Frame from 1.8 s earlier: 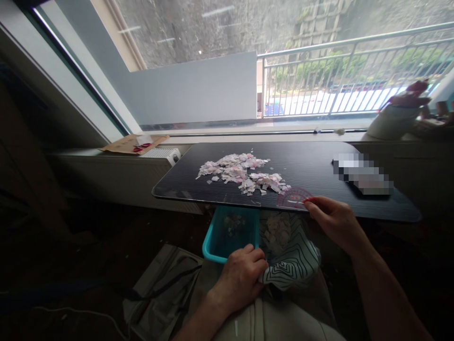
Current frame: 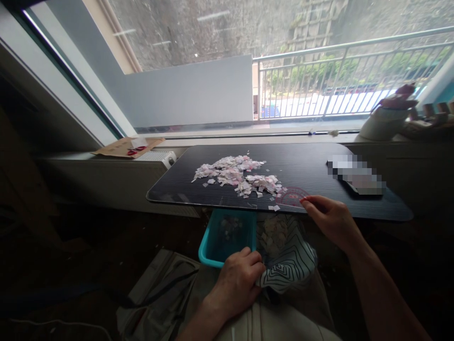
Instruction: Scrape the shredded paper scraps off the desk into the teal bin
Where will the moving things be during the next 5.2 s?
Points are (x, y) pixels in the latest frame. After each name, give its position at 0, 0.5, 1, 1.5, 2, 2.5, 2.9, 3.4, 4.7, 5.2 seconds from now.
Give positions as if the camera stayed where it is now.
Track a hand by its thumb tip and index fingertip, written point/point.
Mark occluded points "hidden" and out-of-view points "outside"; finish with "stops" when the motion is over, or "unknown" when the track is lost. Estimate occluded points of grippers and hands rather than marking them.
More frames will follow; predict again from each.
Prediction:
red transparent protractor: (292, 197) (284, 204) (280, 196) (288, 200) (290, 194) (282, 195) (268, 203) (261, 201) (254, 209) (255, 196)
right hand: (303, 203)/(299, 205) (298, 207)/(295, 209) (290, 200)/(288, 201) (301, 207)/(297, 207) (300, 203)/(297, 201) (296, 206)/(291, 204) (277, 216)/(275, 215) (273, 213)/(270, 212) (267, 217)/(263, 217) (267, 204)/(264, 205)

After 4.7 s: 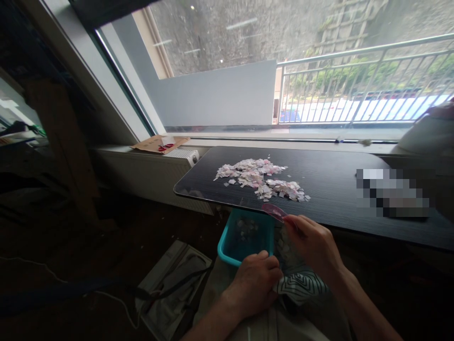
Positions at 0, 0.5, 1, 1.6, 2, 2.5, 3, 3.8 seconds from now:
red transparent protractor: (275, 212) (276, 199) (279, 197) (277, 197) (274, 193) (270, 195) (269, 197) (269, 199)
right hand: (288, 222)/(284, 221) (289, 208)/(285, 209) (290, 207)/(288, 208) (289, 204)/(288, 207) (285, 199)/(283, 202) (284, 201)/(284, 208) stops

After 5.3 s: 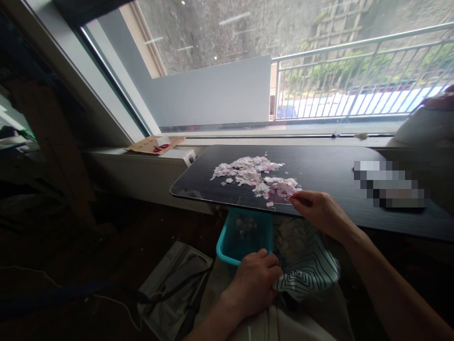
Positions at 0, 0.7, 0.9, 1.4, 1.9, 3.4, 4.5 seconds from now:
red transparent protractor: (281, 196) (295, 193) (299, 197) (314, 194) (310, 204) (309, 194) (300, 202)
left hand: (280, 284)/(276, 282) (277, 284)/(277, 283) (275, 281)/(276, 282) (276, 280)/(277, 281) (273, 275)/(275, 277) (273, 278)/(276, 279) (276, 280)/(276, 280)
right hand: (294, 200)/(293, 204) (308, 200)/(307, 204) (316, 202)/(313, 205) (328, 202)/(323, 202) (327, 212)/(322, 213) (324, 202)/(319, 201) (312, 209)/(309, 210)

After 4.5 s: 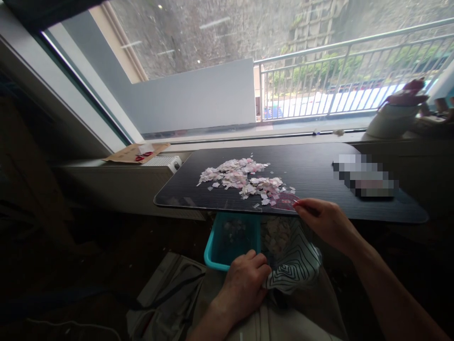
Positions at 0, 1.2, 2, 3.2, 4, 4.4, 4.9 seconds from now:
red transparent protractor: (284, 201) (290, 204) (289, 196) (301, 196) (306, 207) (296, 199) (298, 195)
right hand: (296, 207)/(293, 208) (303, 211)/(300, 212) (302, 201)/(300, 204) (313, 202)/(311, 204) (318, 212)/(316, 213) (310, 206)/(307, 206) (309, 203)/(306, 203)

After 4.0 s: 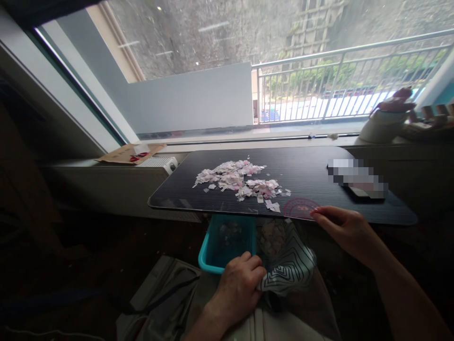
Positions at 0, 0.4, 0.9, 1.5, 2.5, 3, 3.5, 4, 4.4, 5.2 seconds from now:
red transparent protractor: (301, 209) (292, 201) (293, 198) (291, 198) (303, 197) (303, 197) (305, 196) (299, 201) (296, 199) (307, 197)
right hand: (313, 214)/(311, 215) (305, 209)/(302, 208) (304, 205)/(301, 205) (305, 204)/(302, 204) (314, 204)/(311, 204) (314, 204)/(311, 204) (316, 204)/(314, 203) (311, 208)/(309, 209) (306, 205)/(303, 206) (318, 205)/(315, 205)

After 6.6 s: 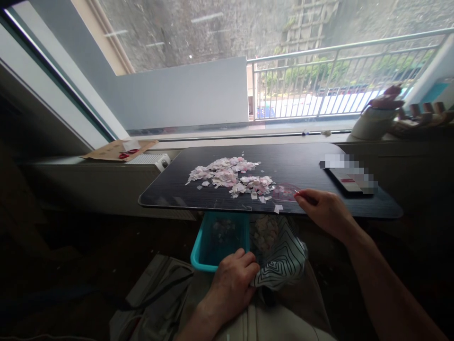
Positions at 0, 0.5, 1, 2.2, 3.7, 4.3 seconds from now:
red transparent protractor: (286, 192) (291, 190) (291, 202) (289, 203) (282, 192) (281, 194)
right hand: (299, 198)/(297, 200) (302, 197)/(299, 198) (305, 208)/(302, 208) (303, 213)/(299, 211) (290, 198)/(288, 199) (292, 199)/(289, 203)

